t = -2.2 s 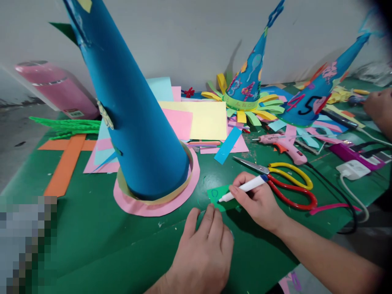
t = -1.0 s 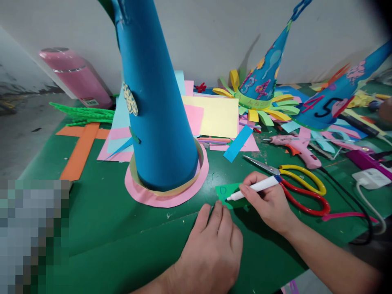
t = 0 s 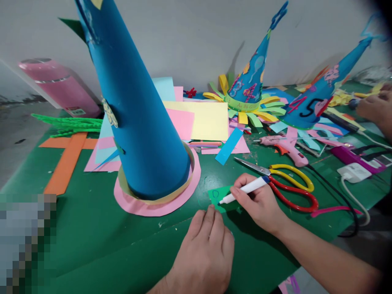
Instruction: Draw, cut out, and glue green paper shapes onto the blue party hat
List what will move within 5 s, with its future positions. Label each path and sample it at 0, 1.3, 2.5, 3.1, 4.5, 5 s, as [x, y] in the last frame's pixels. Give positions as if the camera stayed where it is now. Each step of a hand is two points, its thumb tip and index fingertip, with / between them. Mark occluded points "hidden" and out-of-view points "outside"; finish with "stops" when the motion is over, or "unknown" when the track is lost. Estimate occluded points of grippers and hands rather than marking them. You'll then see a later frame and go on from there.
white marker with blue end: [244, 189] [244, 192] [258, 177] [252, 176] [239, 178] [240, 177]
left hand: [230, 241]/[227, 229] [232, 244]/[227, 230] [230, 240]/[224, 231] [233, 236]/[225, 229] [217, 225]/[220, 229] [229, 230]/[221, 227]
right hand: [232, 190]/[237, 197] [231, 191]/[236, 200] [251, 173]/[247, 172] [243, 175]/[242, 182] [231, 177]/[229, 185] [232, 177]/[232, 184]

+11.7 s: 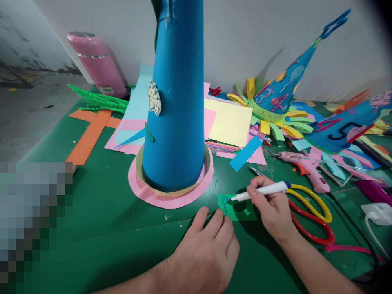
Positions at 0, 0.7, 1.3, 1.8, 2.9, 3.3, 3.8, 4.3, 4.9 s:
white marker with blue end: [261, 191] [278, 187] [260, 198] [258, 198] [285, 193] [263, 198] [255, 193] [253, 191] [249, 185]
right hand: [248, 188]/[251, 194] [268, 182]/[264, 183] [246, 195]/[249, 202] [244, 196]/[247, 202] [271, 186]/[266, 172] [252, 212]/[247, 193] [246, 217]/[242, 195] [248, 217]/[242, 194] [260, 200]/[240, 190]

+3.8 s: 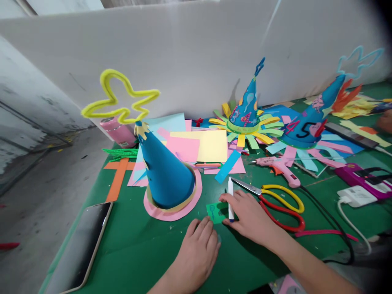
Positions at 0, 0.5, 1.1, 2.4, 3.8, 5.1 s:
white marker with blue end: [231, 199] [229, 198] [229, 194] [233, 221] [228, 186] [222, 191]
clear marker cap: hidden hidden hidden [211, 233] [211, 185] [207, 184]
left hand: [217, 243]/[218, 235] [216, 244]/[218, 236] [217, 244]/[218, 236] [208, 238]/[212, 233] [206, 237]/[210, 237] [214, 242]/[217, 231]
right hand: [227, 219]/[221, 203] [226, 218]/[220, 202] [236, 204]/[222, 199] [226, 216]/[224, 225] [223, 184]/[220, 185] [226, 225]/[225, 211]

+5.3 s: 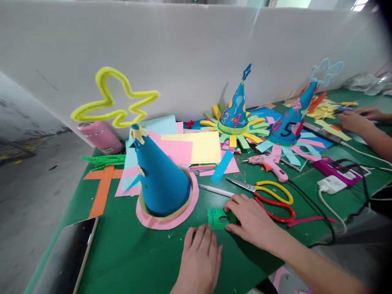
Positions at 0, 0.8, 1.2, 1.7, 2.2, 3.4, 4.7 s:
small green paper piece: [222, 219] [222, 219] [221, 223] [219, 222] [220, 220] [212, 203] [235, 193]
left hand: [218, 246]/[219, 236] [216, 246]/[218, 240] [219, 249]/[218, 241] [218, 249]/[219, 237] [205, 233]/[207, 234] [209, 216]/[208, 226] [225, 203]/[224, 215]
right hand: [229, 225]/[228, 215] [227, 215]/[225, 215] [225, 217]/[224, 212] [225, 217]/[225, 219] [226, 217]/[229, 221] [274, 194]/[269, 193] [238, 192]/[242, 192]

